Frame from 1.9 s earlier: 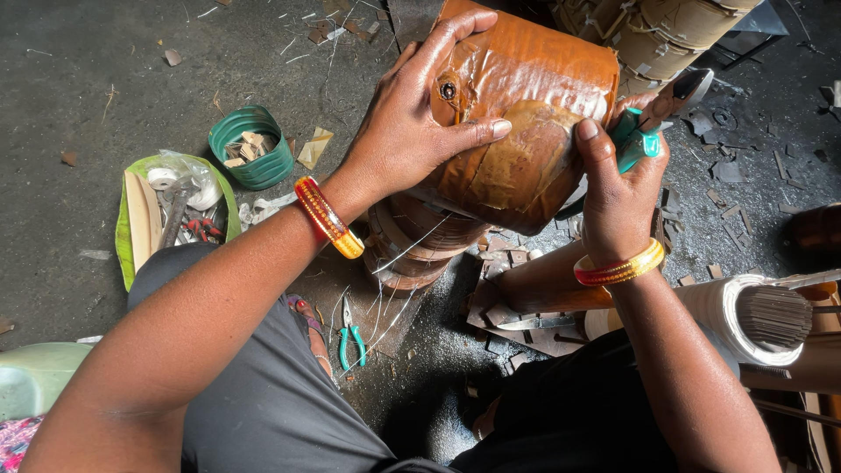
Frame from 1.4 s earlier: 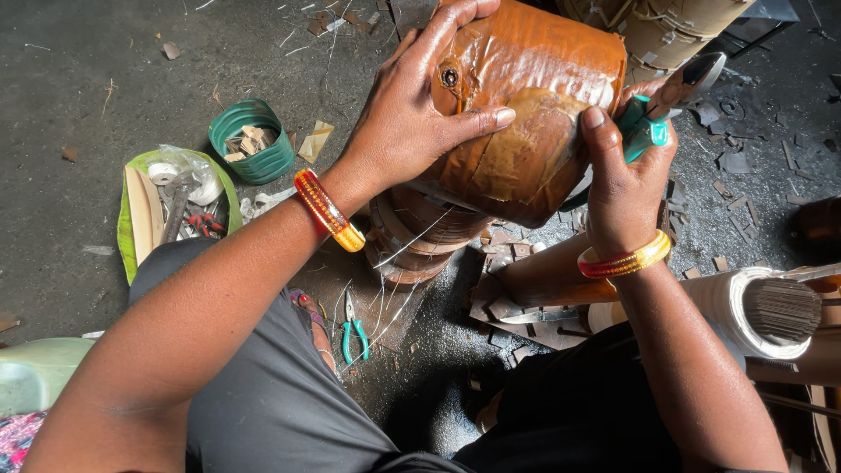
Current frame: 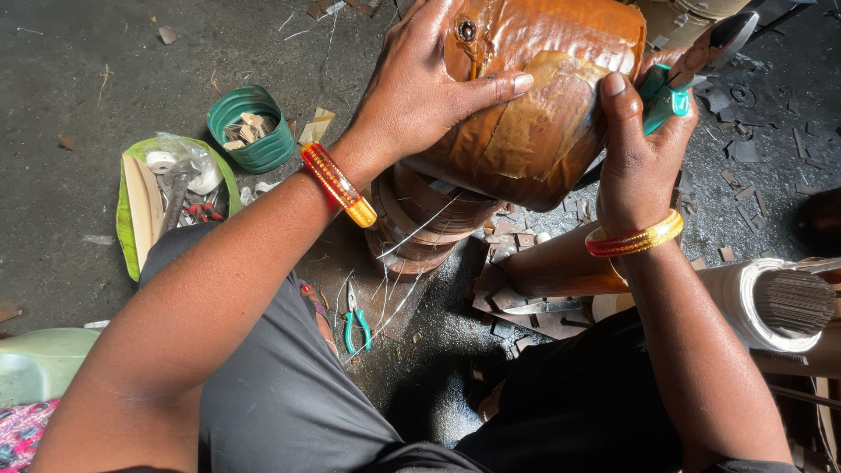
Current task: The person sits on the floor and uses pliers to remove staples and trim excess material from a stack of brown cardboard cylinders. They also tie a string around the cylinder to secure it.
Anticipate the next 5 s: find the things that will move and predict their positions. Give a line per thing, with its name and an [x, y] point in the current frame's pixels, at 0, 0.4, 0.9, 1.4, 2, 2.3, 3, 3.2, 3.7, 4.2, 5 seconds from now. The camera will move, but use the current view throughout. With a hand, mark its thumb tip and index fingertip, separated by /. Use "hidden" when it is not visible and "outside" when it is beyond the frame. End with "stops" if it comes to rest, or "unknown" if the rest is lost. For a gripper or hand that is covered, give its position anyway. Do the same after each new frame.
brown paper-wrapped coil cylinder: [536, 95] [534, 93] [521, 94] [516, 92] [517, 88] [509, 89] [494, 92] [492, 90] [489, 90] [491, 90] [497, 89]
large teal-handled cutting pliers: [686, 79] [681, 79] [667, 80] [659, 84] [661, 80] [652, 86] [631, 92] [629, 92] [620, 101] [621, 104] [617, 149]
left hand: [519, 85]/outside [519, 85]/outside [510, 88]/outside [483, 138]/outside [487, 138]/outside [488, 134]/outside [477, 136]/outside [474, 137]/outside [476, 112]/outside [475, 97]/outside [479, 91]/outside
right hand: [621, 85]/[643, 69] [617, 87]/[636, 80] [606, 87]/[626, 72] [595, 85]/[611, 81] [597, 85]/[607, 82] [588, 88]/[602, 83] [570, 92]/[588, 96] [569, 93]/[586, 94] [578, 93]/[583, 92] [586, 97]/[585, 92] [573, 106]/[625, 88]

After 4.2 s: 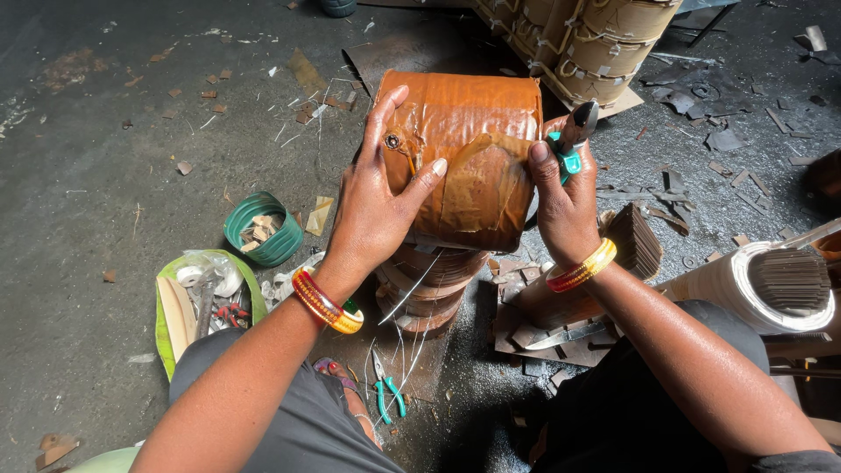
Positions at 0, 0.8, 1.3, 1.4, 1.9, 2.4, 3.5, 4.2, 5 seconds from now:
brown paper-wrapped coil cylinder: [456, 159] [460, 158] [464, 154] [465, 153] [459, 159] [459, 161] [455, 133] [414, 168] [415, 168]
large teal-handled cutting pliers: [570, 145] [570, 186] [524, 238] [522, 245] [484, 349] [494, 329] [558, 131] [414, 234] [447, 330]
strip of brown tape: hidden [494, 157] [480, 179] [479, 181] [475, 259] [430, 426] hidden hidden hidden
left hand: [443, 168]/[401, 88] [445, 163]/[403, 88] [451, 167]/[408, 85] [450, 169]/[407, 87] [448, 163]/[406, 82] [443, 163]/[405, 86] [367, 133]/[400, 138] [402, 279]/[399, 276] [406, 300]/[408, 305]
right hand: [539, 146]/[538, 141] [524, 159]/[559, 138] [515, 192]/[531, 197] [516, 204]/[534, 206] [476, 337]/[486, 326] [485, 297]/[481, 281] [523, 181]/[516, 147] [444, 227]/[400, 180] [430, 353]/[441, 349]

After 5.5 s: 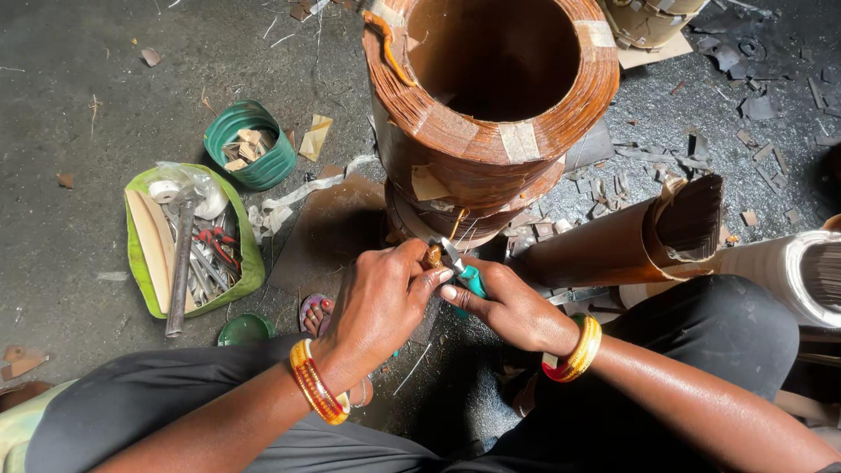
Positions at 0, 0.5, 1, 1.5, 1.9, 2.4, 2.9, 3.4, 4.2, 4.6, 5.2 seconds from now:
brown paper-wrapped coil cylinder: [484, 95] [484, 95] [484, 95] [484, 95] [484, 95] [484, 95] [488, 104] [527, 76] [574, 90] [563, 93] [537, 90]
large teal-handled cutting pliers: [463, 273] [444, 307] [459, 310] [472, 277] [461, 285] [451, 288] [459, 258] [469, 251] [527, 269] [555, 255] [691, 267]
left hand: [440, 269]/[428, 267] [414, 302]/[400, 286] [428, 241]/[426, 248] [430, 297]/[422, 301] [433, 236]/[423, 238] [486, 185]/[465, 176] [533, 147]/[467, 125] outside/[444, 17] [611, 85]/[546, 66] [618, 71]/[549, 53] [588, 15]/[525, 23]
right hand: [442, 294]/[437, 278] [433, 330]/[445, 332] [453, 335]/[488, 327] [458, 297]/[456, 278] [449, 300]/[454, 280] [466, 271]/[444, 224] [444, 259]/[449, 238] [476, 223]/[486, 220] [537, 280]/[545, 242] [554, 259]/[561, 234] [601, 271]/[612, 278]

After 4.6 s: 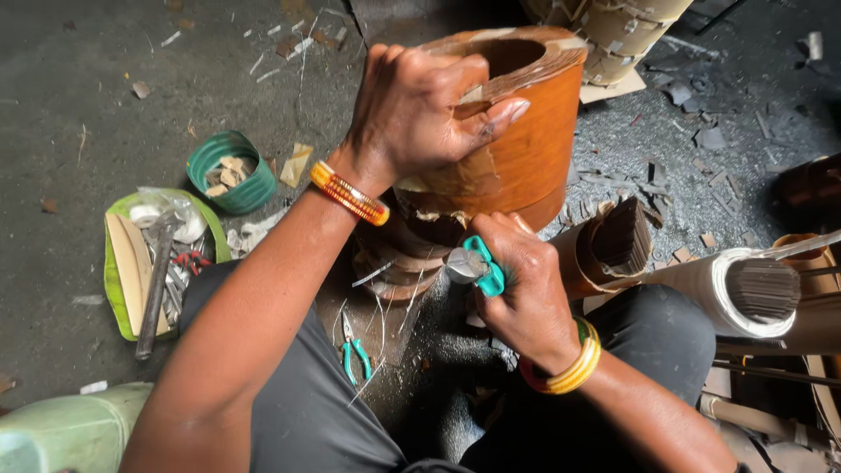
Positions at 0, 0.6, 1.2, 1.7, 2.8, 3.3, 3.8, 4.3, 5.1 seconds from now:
brown paper-wrapped coil cylinder: [484, 129] [466, 126] [486, 132] [496, 133] [453, 144] stops
large teal-handled cutting pliers: [480, 268] [591, 277] [603, 320] [524, 356] [444, 388] [456, 303] [442, 296] [404, 335] [430, 326]
left hand: [520, 112]/[469, 96] [495, 67]/[451, 71] [485, 86]/[449, 80] [501, 72]/[459, 83] [467, 255]/[443, 251] [425, 272]/[421, 260] [419, 261]/[419, 269] [405, 258]/[405, 259] [378, 299]/[370, 288]
right hand: [480, 272]/[483, 250] [519, 282]/[530, 288] [535, 309]/[546, 314] [495, 345]/[498, 336] [439, 376]/[432, 356] [456, 303]/[447, 250] [442, 282]/[439, 264] [421, 340]/[400, 303] [409, 349]/[407, 340]

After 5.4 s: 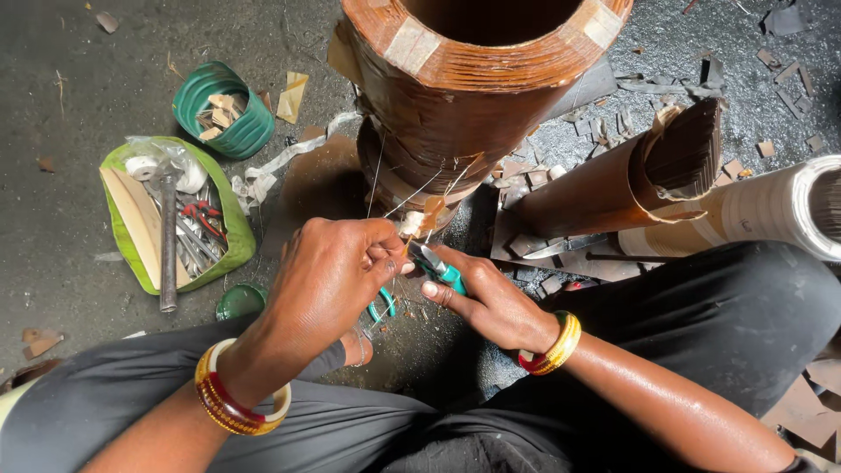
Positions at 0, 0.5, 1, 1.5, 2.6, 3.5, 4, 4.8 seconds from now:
brown paper-wrapped coil cylinder: [473, 66] [473, 66] [473, 66] [468, 47] [475, 33] [475, 16] stops
large teal-handled cutting pliers: [442, 269] [433, 265] [482, 245] [547, 109] [519, 131] [702, 128] [541, 154] [528, 153]
left hand: [399, 259]/[397, 252] [395, 258]/[392, 258] [416, 204]/[399, 195] [422, 216]/[416, 220] [485, 212]/[501, 207] [484, 233]/[499, 219] [471, 209]/[486, 206] [527, 241]/[539, 228]
right hand: [426, 289]/[430, 247] [413, 284]/[413, 261] [460, 265]/[476, 246] [554, 89]/[546, 45] [535, 110]/[536, 40] [619, 104]/[632, 96] [495, 159]/[500, 155] [479, 157]/[498, 161]

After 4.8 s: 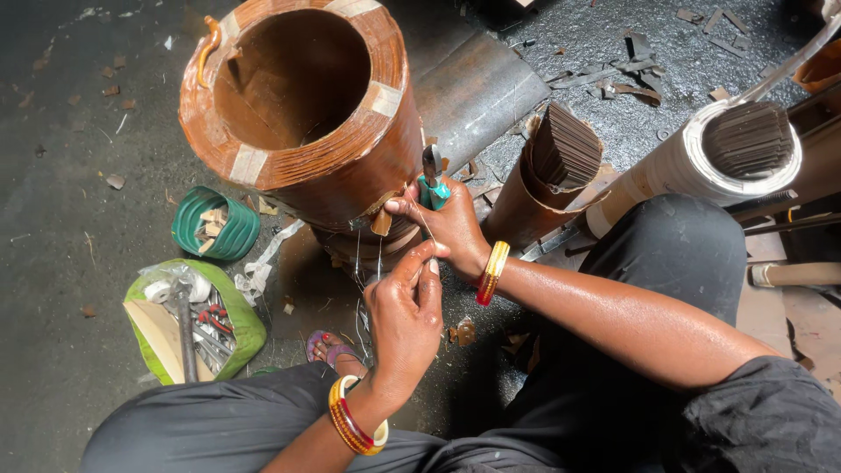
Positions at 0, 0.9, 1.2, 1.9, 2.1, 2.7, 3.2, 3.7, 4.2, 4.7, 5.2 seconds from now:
brown paper-wrapped coil cylinder: [305, 121] [305, 121] [305, 121] [298, 128] [311, 134] [301, 122] [331, 150] [296, 114] [286, 123] [286, 132] [286, 132]
large teal-handled cutting pliers: [434, 187] [428, 190] [433, 191] [559, 295] [575, 279] hidden hidden hidden [560, 241] [768, 148] outside
left hand: [436, 265]/[445, 250] [476, 249]/[480, 226] [451, 267]/[461, 247] [429, 110]/[365, 88] [384, 164]/[321, 145] [427, 152]/[363, 136] [327, 196]/[266, 172] [396, 154]/[327, 143] [388, 144]/[345, 76] [302, 37]/[302, 30] [284, 30]/[281, 18]
right hand: [392, 203]/[412, 201] [385, 209]/[410, 206] [403, 202]/[412, 214] [539, 314]/[542, 305] [571, 287]/[580, 274] [533, 222]/[540, 188] [541, 249]/[530, 224] [534, 212]/[535, 194] [544, 208]/[554, 191] [717, 173]/[734, 143] [543, 42]/[542, 32]

